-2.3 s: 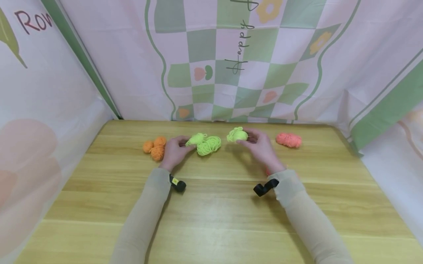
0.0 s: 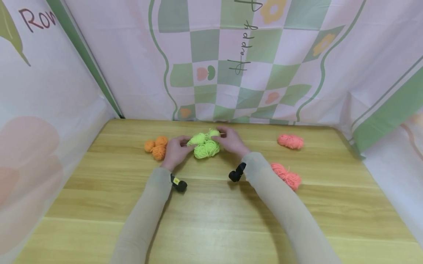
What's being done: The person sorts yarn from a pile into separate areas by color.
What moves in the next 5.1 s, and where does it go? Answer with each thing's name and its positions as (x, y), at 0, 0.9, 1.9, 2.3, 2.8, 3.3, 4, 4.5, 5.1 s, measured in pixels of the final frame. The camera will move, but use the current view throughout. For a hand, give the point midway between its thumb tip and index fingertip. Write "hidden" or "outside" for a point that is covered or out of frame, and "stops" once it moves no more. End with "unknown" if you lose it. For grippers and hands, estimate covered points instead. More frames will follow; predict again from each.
left hand: (203, 142) (203, 142) (203, 142) (203, 142) (203, 142) (203, 142) (211, 131) (260, 154) (294, 172)
right hand: (222, 132) (238, 122) (272, 136) (298, 134) (311, 129) (302, 134) (302, 137) stops

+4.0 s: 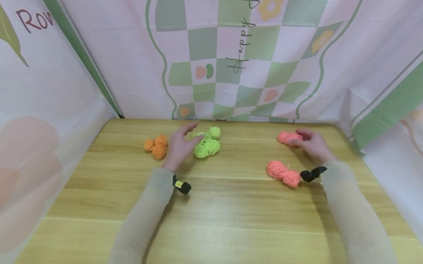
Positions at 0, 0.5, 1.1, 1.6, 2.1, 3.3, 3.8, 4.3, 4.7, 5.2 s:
long coral pink yarn skein: (284, 174) (284, 174) (284, 174) (283, 175) (281, 170) (261, 135) (252, 138) stops
short coral pink yarn skein: (290, 138) (290, 138) (290, 138) (290, 138) (290, 138) (290, 138) (289, 138) (291, 137) (293, 130) (296, 122)
left hand: (210, 130) (259, 152) (293, 170) (291, 172) (287, 167) (266, 135) (256, 138) stops
right hand: (301, 134) (301, 136) (301, 136) (301, 137) (300, 137) (301, 137) (301, 137) (303, 136) (306, 131) (311, 122)

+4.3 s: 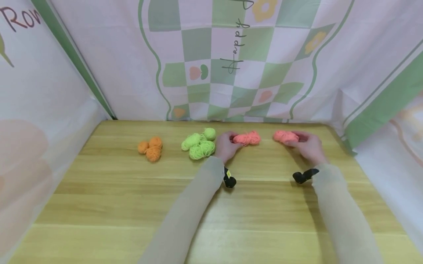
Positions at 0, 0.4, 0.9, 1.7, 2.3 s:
short coral pink yarn skein: (286, 137) (288, 131) (291, 122) (272, 128) (261, 141)
right hand: (297, 136) (300, 131) (305, 123) (285, 128) (273, 142)

